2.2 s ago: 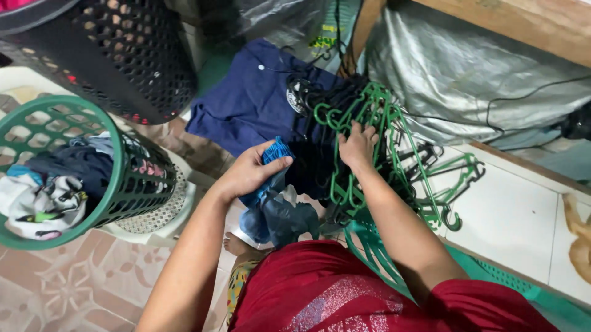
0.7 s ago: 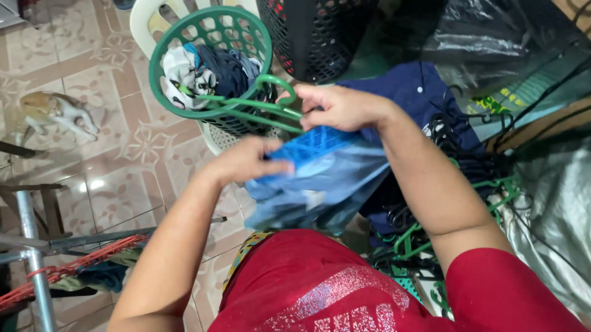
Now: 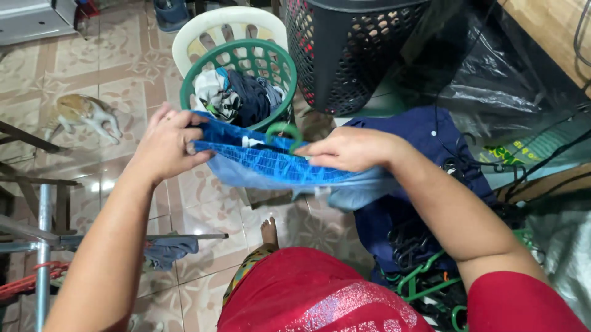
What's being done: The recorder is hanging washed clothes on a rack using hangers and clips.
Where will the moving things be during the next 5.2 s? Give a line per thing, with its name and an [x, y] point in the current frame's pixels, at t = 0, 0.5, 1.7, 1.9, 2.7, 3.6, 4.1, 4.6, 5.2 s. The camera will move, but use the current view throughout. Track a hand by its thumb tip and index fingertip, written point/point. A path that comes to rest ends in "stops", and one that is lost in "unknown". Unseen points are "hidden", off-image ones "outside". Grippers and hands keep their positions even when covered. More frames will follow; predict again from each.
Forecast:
light blue boxer shorts: [286, 171] [285, 167] outside outside outside outside outside outside outside
green plastic hanger: [282, 140] [311, 78] [116, 292] outside outside hidden hidden hidden hidden
left hand: [208, 158]/[201, 143] [210, 133]/[199, 125] outside outside outside outside outside outside outside
right hand: [315, 163]/[298, 151] [328, 127]/[315, 107] [201, 245]/[197, 244] [173, 313]/[173, 314] outside outside outside outside outside

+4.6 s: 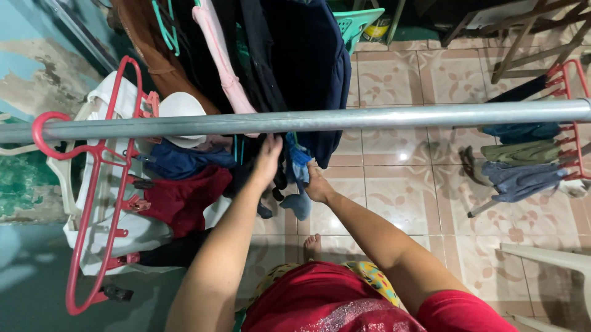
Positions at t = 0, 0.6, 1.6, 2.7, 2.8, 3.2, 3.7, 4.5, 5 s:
light blue boxer shorts: [297, 175] [310, 170] hidden hidden hidden hidden hidden hidden hidden
left hand: [279, 140]/[274, 133] [394, 177]/[388, 171] outside outside outside outside outside outside outside
right hand: [305, 182]/[310, 160] [360, 130]/[353, 130] outside outside outside outside outside outside outside

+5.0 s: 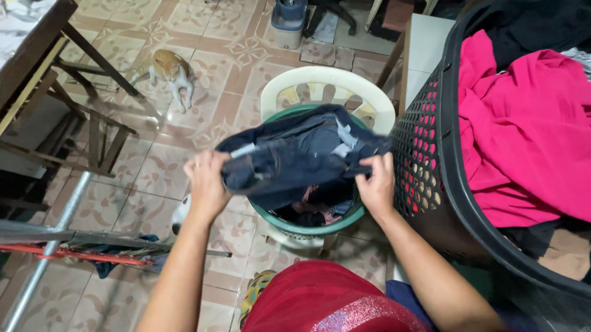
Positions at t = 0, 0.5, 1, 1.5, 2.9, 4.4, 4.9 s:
dark blue jeans: [300, 159] [295, 179] [288, 181] [303, 180] [305, 179] [323, 181] [326, 181]
left hand: [236, 177]/[228, 157] [265, 217]/[249, 192] [241, 175]/[246, 168] [316, 163]/[317, 146] [256, 163]/[276, 153] [312, 174]/[315, 179] [313, 159]/[308, 157]
right hand: [360, 171]/[366, 162] [295, 208]/[293, 184] [299, 187]/[297, 178] [298, 181]/[286, 175] [302, 159]/[292, 164] [314, 150]/[301, 149] [317, 150]/[302, 147]

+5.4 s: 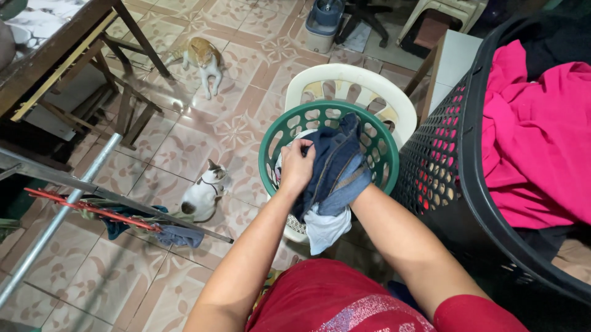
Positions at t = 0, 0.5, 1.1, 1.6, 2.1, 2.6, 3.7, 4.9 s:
dark blue jeans: [332, 175] [332, 172] [317, 168] [321, 176] [282, 163] [298, 170] [298, 165] [305, 166]
left hand: [312, 146]/[305, 142] [323, 154]/[314, 146] [288, 152]/[305, 153] [288, 160]/[291, 168] [199, 142]/[203, 146] [298, 165]/[292, 166] [286, 161]/[295, 155] [285, 140]/[305, 144]
right hand: [334, 153]/[322, 149] [354, 175]/[342, 173] [315, 174]/[305, 176] [293, 160]/[285, 167] [325, 151]/[318, 135] [314, 159]/[311, 153] [315, 165]/[313, 159] [339, 141]/[333, 144]

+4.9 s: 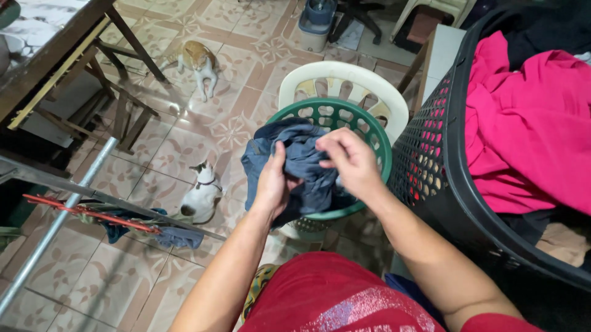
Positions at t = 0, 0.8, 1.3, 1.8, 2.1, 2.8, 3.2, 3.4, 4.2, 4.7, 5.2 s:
dark blue jeans: [295, 168] [300, 169] [303, 167] [296, 168] [300, 163] [302, 169] [304, 164] [301, 169] [304, 171] [301, 181] [296, 180]
left hand: [275, 143]/[296, 146] [284, 136]/[289, 137] [322, 149]/[301, 136] [263, 118]/[278, 122] [304, 142]/[296, 134] [290, 126]/[306, 124] [292, 128]/[309, 131] [276, 125]/[286, 128] [299, 142]/[297, 140] [319, 131]/[313, 134] [287, 139]/[286, 129]
right hand: [328, 143]/[322, 145] [333, 144]/[329, 143] [339, 135]/[339, 133] [334, 136]/[335, 130] [349, 129]/[337, 119] [322, 150]/[328, 140] [346, 128]/[337, 129] [335, 133]/[327, 139] [345, 123]/[344, 125] [325, 153]/[335, 136] [328, 153]/[321, 134]

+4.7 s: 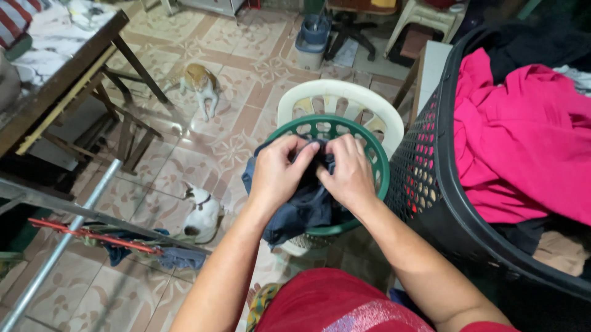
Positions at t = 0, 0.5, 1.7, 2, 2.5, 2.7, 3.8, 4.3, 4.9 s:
dark blue jeans: [297, 196] [292, 194] [287, 180] [276, 180] [288, 197] [285, 212] [297, 203] [315, 209] [320, 209]
left hand: [313, 146]/[307, 150] [282, 156]/[281, 146] [328, 176]/[316, 144] [283, 148]/[276, 137] [271, 225]/[257, 223] [272, 173]/[266, 176] [289, 197]/[287, 164] [302, 167]/[322, 171] [312, 218]/[321, 171]
right hand: [320, 168]/[329, 151] [322, 167]/[315, 149] [342, 128]/[332, 112] [352, 128]/[345, 120] [315, 191]/[320, 186] [297, 198]/[302, 181] [346, 165]/[337, 158] [355, 196]/[370, 168] [363, 182]/[352, 170]

